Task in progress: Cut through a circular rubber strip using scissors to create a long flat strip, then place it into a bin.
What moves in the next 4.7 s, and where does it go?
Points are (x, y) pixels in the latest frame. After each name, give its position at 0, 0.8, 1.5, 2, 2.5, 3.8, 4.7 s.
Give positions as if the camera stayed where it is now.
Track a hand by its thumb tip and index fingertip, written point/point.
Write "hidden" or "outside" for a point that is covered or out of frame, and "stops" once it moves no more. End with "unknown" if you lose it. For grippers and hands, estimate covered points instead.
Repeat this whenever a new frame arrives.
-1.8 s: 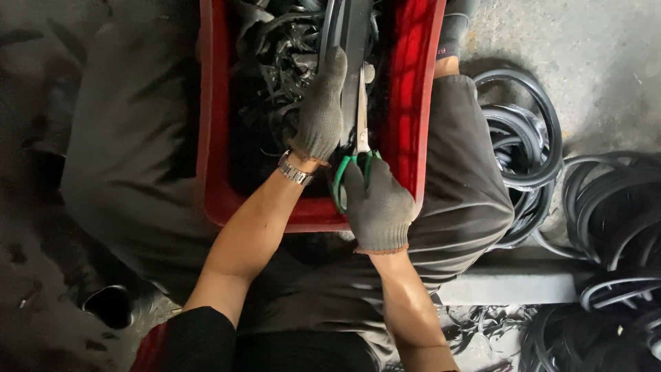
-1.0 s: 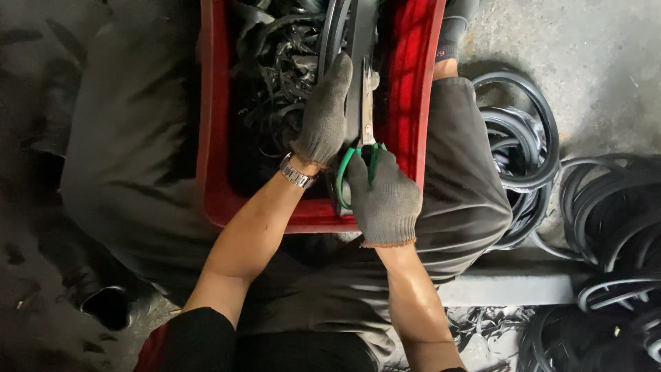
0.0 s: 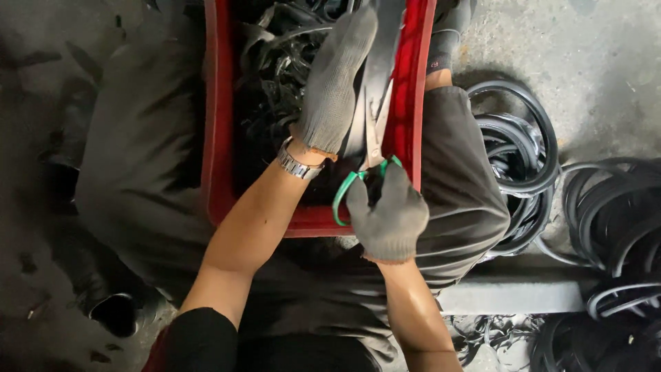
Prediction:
green-handled scissors: (373, 158) (359, 159) (371, 139) (363, 162) (362, 157) (372, 168) (360, 168)
black rubber ring: (376, 67) (366, 73) (369, 72) (354, 81) (370, 71) (370, 80) (367, 74)
left hand: (358, 37)/(369, 8) (350, 81)/(354, 59) (360, 92)/(360, 67) (344, 52)/(366, 56) (356, 73)/(370, 75) (335, 37)/(343, 13) (352, 52)/(380, 54)
right hand: (358, 180)/(384, 170) (341, 180)/(364, 175) (357, 157)/(374, 164) (353, 179)/(370, 180) (346, 176)/(367, 175) (372, 188)/(374, 172) (342, 186)/(374, 172)

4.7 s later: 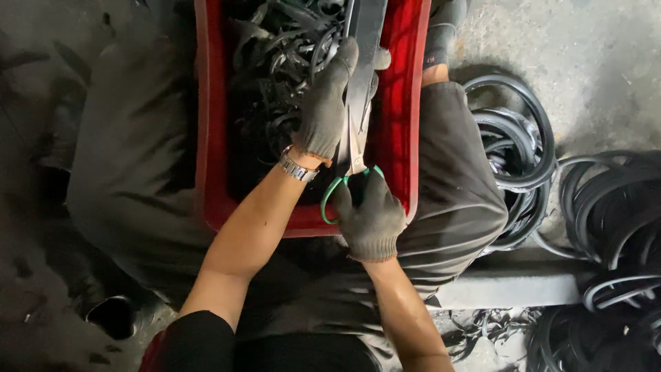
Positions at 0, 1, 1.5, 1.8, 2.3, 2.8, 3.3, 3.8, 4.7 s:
green-handled scissors: (357, 165) (368, 149) (360, 175) (363, 167) (372, 148) (362, 173) (365, 169) (371, 153) (377, 176)
left hand: (347, 48)/(375, 49) (350, 76)/(372, 74) (343, 67)/(376, 68) (355, 78)/(373, 91) (351, 99)/(363, 84) (340, 79)/(367, 79) (352, 79)/(372, 102) (349, 93)/(359, 84) (350, 7)/(393, 13)
right hand: (339, 184)/(371, 169) (357, 167)/(370, 170) (345, 193)/(372, 181) (349, 188)/(373, 183) (356, 166)/(375, 170) (349, 191)/(374, 179) (347, 190)/(373, 187) (354, 172)/(376, 176) (366, 193)/(380, 191)

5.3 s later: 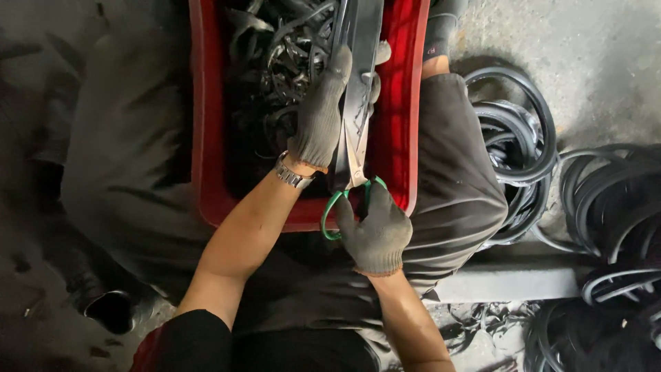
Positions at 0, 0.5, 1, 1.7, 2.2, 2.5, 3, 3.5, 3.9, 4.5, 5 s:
green-handled scissors: (357, 178) (357, 174) (363, 167) (364, 173) (372, 154) (405, 156) (385, 167) (397, 179) (383, 169) (358, 187) (361, 178)
black rubber ring: (362, 67) (361, 71) (355, 74) (366, 75) (367, 76) (377, 83) (355, 89) (380, 89) (352, 82) (357, 78) (365, 77)
left hand: (341, 62)/(369, 70) (342, 75)/(377, 78) (335, 83)/(360, 88) (347, 90)/(378, 87) (349, 98)/(374, 100) (357, 100)/(377, 111) (328, 75)/(370, 87) (345, 69)/(379, 56) (334, 69)/(358, 61) (339, 78)/(368, 89) (349, 79)/(377, 93)
right hand: (340, 196)/(365, 192) (339, 195)/(365, 189) (351, 188)/(369, 186) (346, 190)/(371, 187) (360, 173)/(375, 170) (397, 170)/(382, 168) (392, 189)/(390, 172) (400, 196)/(379, 196) (416, 181)/(362, 199) (344, 204)/(368, 190) (344, 196)/(368, 189)

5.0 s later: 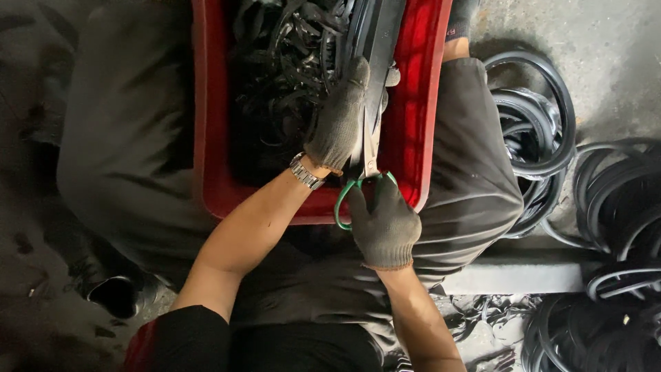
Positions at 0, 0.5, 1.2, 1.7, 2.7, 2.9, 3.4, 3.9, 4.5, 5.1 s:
green-handled scissors: (370, 169) (375, 163) (370, 169) (374, 157) (371, 164) (373, 161) (376, 147) (380, 144) (377, 165) (385, 178)
black rubber ring: (379, 62) (380, 64) (371, 64) (375, 65) (365, 67) (371, 67) (375, 63) (371, 65) (361, 71) (402, 64)
left hand: (363, 64)/(391, 80) (363, 67)/(386, 87) (353, 63)/(380, 73) (354, 67)/(386, 85) (345, 67)/(364, 56) (354, 71)/(372, 65) (355, 78)/(371, 81) (357, 75)/(370, 64) (343, 30)/(371, 42) (391, 19)/(418, 25)
right hand: (352, 188)/(376, 181) (361, 181)/(380, 176) (356, 187)/(381, 177) (357, 175)/(380, 176) (360, 184)/(383, 173) (358, 182)/(383, 171) (360, 166)/(380, 169) (367, 163)/(383, 168) (370, 183)/(381, 181) (371, 199)/(389, 190)

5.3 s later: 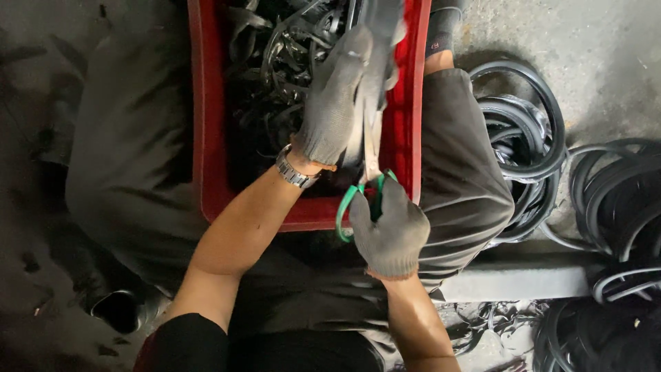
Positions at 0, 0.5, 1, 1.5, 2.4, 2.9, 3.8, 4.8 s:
green-handled scissors: (372, 173) (362, 167) (366, 161) (357, 172) (360, 164) (365, 148) (362, 157) (371, 138)
black rubber ring: (377, 64) (365, 64) (367, 65) (352, 70) (358, 71) (365, 70) (361, 69) (367, 73)
left hand: (353, 50)/(375, 41) (344, 79)/(372, 74) (346, 81)/(371, 100) (334, 67)/(363, 64) (336, 77)/(352, 67) (347, 79)/(375, 88) (342, 77)/(353, 73) (351, 87)/(370, 92)
right hand: (359, 192)/(375, 188) (346, 184)/(371, 176) (351, 180)/(370, 178) (344, 190)/(365, 182) (347, 182)/(369, 176) (352, 166)/(371, 169) (348, 174)/(370, 171) (357, 157)/(375, 164)

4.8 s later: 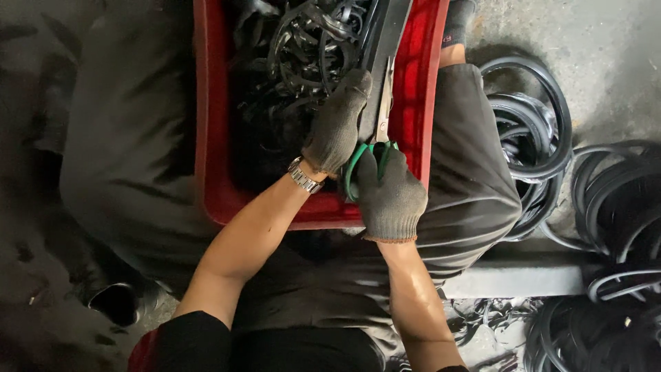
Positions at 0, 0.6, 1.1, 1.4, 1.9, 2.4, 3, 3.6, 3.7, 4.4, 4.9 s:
green-handled scissors: (381, 134) (379, 135) (411, 139) (391, 131) (397, 121) (400, 127) (394, 132) (399, 132) (416, 128) (463, 88) (616, 118)
black rubber ring: (379, 67) (371, 68) (379, 70) (391, 63) (392, 69) (392, 68) (392, 69) (397, 79) (404, 81) (415, 68) (468, 91)
left hand: (363, 81)/(381, 87) (352, 80)/(365, 71) (357, 82)/(378, 80) (359, 88)/(377, 75) (372, 98)/(385, 89) (367, 98)/(379, 85) (370, 101)/(381, 97) (380, 84)/(384, 84) (357, 76)/(357, 73) (309, 102)/(289, 122) (314, 114)/(304, 120)
right hand: (366, 154)/(384, 161) (370, 153)/(382, 158) (408, 156)/(409, 151) (380, 150)/(392, 150) (380, 139)/(395, 145) (394, 145)/(401, 143) (378, 150)/(396, 152) (383, 153)/(392, 144) (392, 156)/(398, 145) (454, 118)/(477, 97) (530, 119)/(551, 101)

